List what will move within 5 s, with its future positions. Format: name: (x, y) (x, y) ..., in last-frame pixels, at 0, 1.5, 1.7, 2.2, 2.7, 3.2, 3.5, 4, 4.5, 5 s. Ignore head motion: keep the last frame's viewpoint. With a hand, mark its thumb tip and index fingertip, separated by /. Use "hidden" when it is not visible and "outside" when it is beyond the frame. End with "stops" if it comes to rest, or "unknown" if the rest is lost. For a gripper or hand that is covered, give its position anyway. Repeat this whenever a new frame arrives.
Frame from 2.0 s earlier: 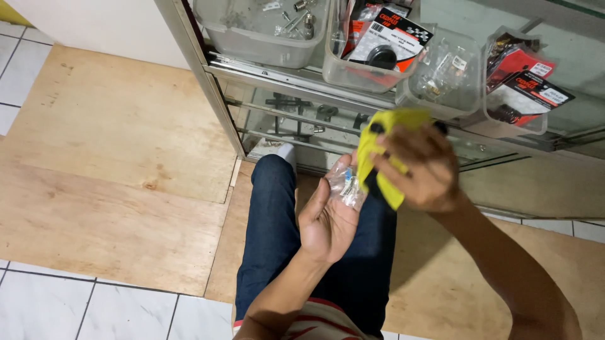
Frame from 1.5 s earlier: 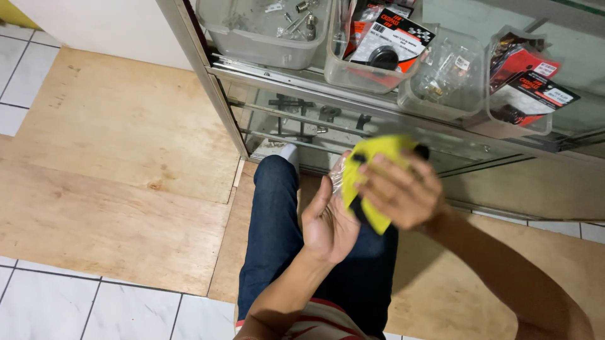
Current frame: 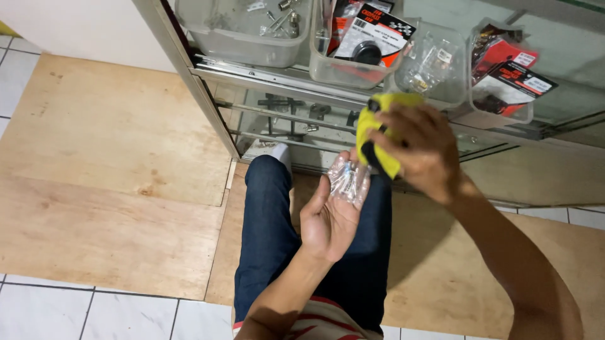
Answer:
yellow cloth with black trim: (386, 132) (370, 182) (339, 177) (377, 180) (371, 225) (341, 202) (384, 228) (348, 224) (348, 189) (362, 164)
small clear plastic parts packet: (348, 181) (332, 168) (316, 163) (333, 166) (340, 175) (328, 169) (341, 177) (337, 175) (348, 150) hidden
left hand: (323, 174)/(346, 151) (299, 169)/(333, 140) (295, 167)/(327, 135) (305, 169)/(333, 142) (307, 173)/(341, 147) (298, 187)/(334, 151) (303, 187)/(341, 152) (289, 186)/(335, 150) (304, 172)/(350, 140) (319, 161)/(350, 136)
right hand: (392, 149)/(371, 136) (366, 212)/(360, 184) (354, 187)/(345, 167) (375, 211)/(367, 176) (386, 235)/(362, 208) (363, 212)/(348, 180) (368, 241)/(367, 205) (355, 240)/(355, 210) (346, 201)/(351, 181) (370, 182)/(379, 148)

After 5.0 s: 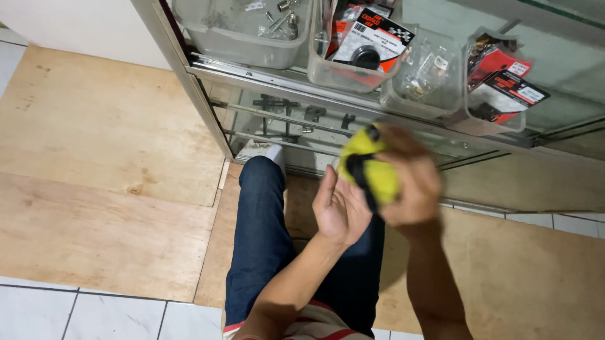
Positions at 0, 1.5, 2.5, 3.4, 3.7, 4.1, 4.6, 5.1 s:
yellow cloth with black trim: (369, 168) (338, 216) (357, 188) (402, 155) (373, 165) (351, 206) (342, 178) (347, 153)
small clear plastic parts packet: hidden (354, 160) hidden (336, 176) (335, 176) (328, 159) (330, 156) (333, 153)
left hand: (324, 165)/(354, 142) (333, 164)/(352, 142) (334, 187)/(350, 158) (312, 166)/(338, 150) (316, 171)/(337, 155) (312, 149)/(338, 138) (322, 155)/(342, 132) (322, 154)/(342, 134)
right hand: (375, 186)/(386, 153) (346, 223)/(340, 212) (367, 187)/(355, 176) (395, 172)/(377, 163) (384, 171)/(369, 156) (374, 207)/(351, 189) (355, 199)/(343, 169) (365, 177)/(360, 146)

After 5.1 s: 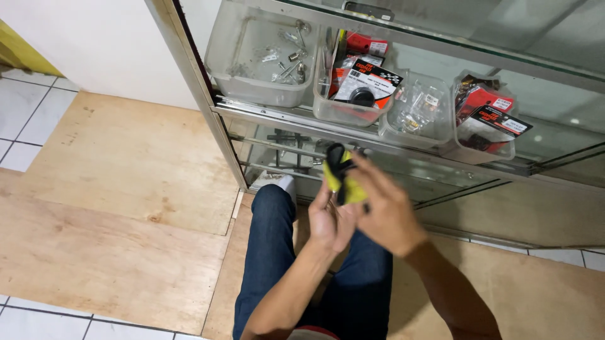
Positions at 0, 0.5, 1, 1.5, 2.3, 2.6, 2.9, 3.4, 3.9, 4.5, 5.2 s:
yellow cloth with black trim: (343, 176) (337, 208) (339, 200) (347, 191) (337, 209) (369, 170) (351, 199) (354, 205) (357, 193) (355, 203) (348, 206)
small clear plastic parts packet: (333, 177) (335, 174) (330, 166) (332, 169) (336, 172) (342, 168) (344, 164) (356, 174) hidden hidden (347, 169)
left hand: (324, 178)/(342, 160) (312, 174)/(327, 151) (314, 169)/(333, 147) (323, 179)/(339, 155) (313, 175)/(333, 156) (327, 172)/(347, 151) (321, 168)/(340, 146) (330, 181)/(350, 163) (328, 183)/(353, 162) (327, 181)/(349, 160) (331, 182)/(344, 156)
right hand: (361, 197)/(354, 169) (351, 216)/(341, 196) (350, 215)/(342, 194) (356, 207)/(349, 190) (350, 226)/(339, 206) (371, 193)/(366, 172) (369, 216)/(357, 194) (354, 217)/(353, 203) (361, 210)/(361, 194) (352, 221)/(354, 201) (353, 225)/(358, 204)

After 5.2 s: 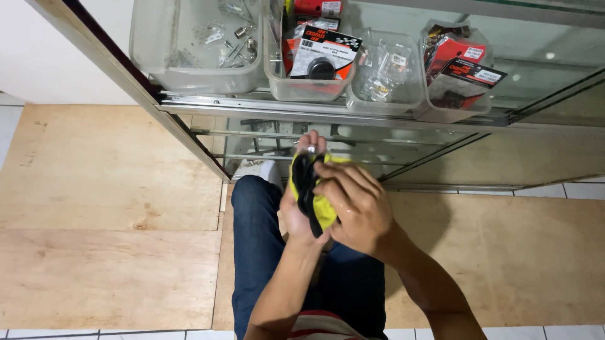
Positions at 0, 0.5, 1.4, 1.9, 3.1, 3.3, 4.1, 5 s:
yellow cloth with black trim: (315, 192) (333, 177) (319, 204) (312, 177) (328, 179) (340, 157) (345, 139) (339, 133)
small clear plastic parts packet: (311, 150) (312, 154) (314, 159) (311, 145) (316, 169) (317, 174) hidden hidden
left hand: (295, 167)/(307, 137) (308, 173)/(324, 147) (294, 166)/(311, 139) (292, 158)/(309, 141) (302, 161)/(317, 145) (304, 158)/(321, 142) (314, 135)/(330, 121) (308, 131)/(327, 115)
right hand: (323, 211)/(324, 189) (334, 197)/(340, 169) (344, 216)/(330, 191) (326, 194)/(314, 173) (340, 186)/(320, 171) (346, 178)/(325, 158) (350, 150)/(331, 137) (340, 146)/(326, 133)

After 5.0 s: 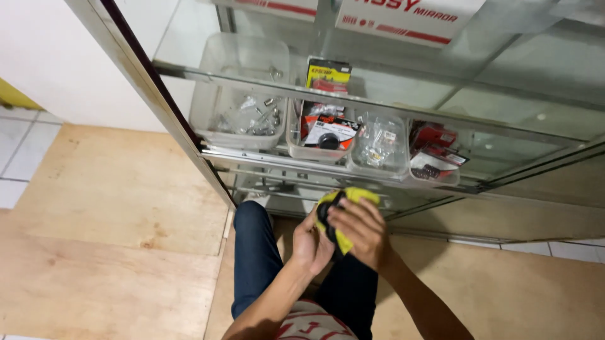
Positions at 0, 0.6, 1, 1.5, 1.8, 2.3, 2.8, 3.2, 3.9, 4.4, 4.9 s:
yellow cloth with black trim: (341, 217) (363, 191) (345, 206) (338, 204) (361, 180) (350, 195) (334, 208) (329, 220) (338, 202) (332, 209) (328, 210)
small clear plastic parts packet: hidden (330, 213) (319, 208) (320, 208) (321, 208) (318, 208) (308, 206) (317, 198) (322, 222) hidden hidden
left hand: (317, 209)/(332, 197) (314, 207)/(333, 195) (308, 204)/(326, 187) (305, 202)/(320, 189) (302, 201)/(321, 186) (301, 204)/(320, 189) (298, 204)/(318, 188) (300, 203)/(321, 187) (306, 210)/(324, 197) (306, 211)/(321, 201) (299, 208)/(314, 201)
right hand: (341, 227)/(331, 217) (359, 207)/(350, 191) (345, 214)/(333, 205) (335, 215)/(319, 206) (354, 192)/(346, 180) (339, 209)/(331, 201) (329, 217)/(322, 213) (328, 232)/(316, 227) (333, 211)/(324, 203) (329, 225)/(314, 218) (332, 219)/(319, 210)

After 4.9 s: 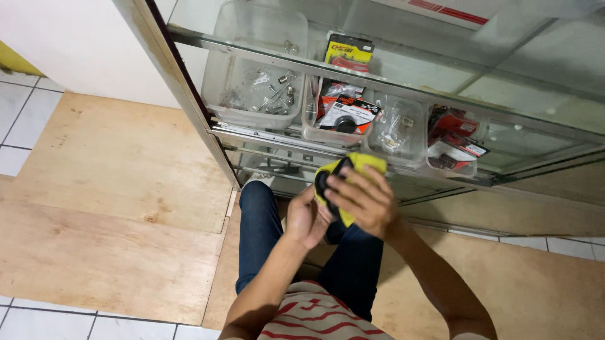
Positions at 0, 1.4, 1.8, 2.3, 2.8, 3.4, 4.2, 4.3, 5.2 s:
yellow cloth with black trim: (345, 185) (350, 186) (332, 186) (363, 203) (345, 208) (340, 208) (355, 192) (330, 210) (354, 179)
left hand: (312, 182)/(329, 176) (313, 184)/(330, 181) (307, 182)/(322, 169) (298, 177)/(321, 164) (343, 214)/(333, 183) (333, 203)/(327, 184) (301, 181)/(323, 172) (304, 181)/(326, 171) (310, 185)/(327, 171)
right hand: (349, 194)/(336, 184) (344, 199)/(334, 193) (340, 196)/(330, 178) (369, 214)/(366, 191) (349, 210)/(350, 189) (345, 205)/(342, 188) (351, 195)/(353, 182) (330, 215)/(331, 206) (344, 184)/(347, 180)

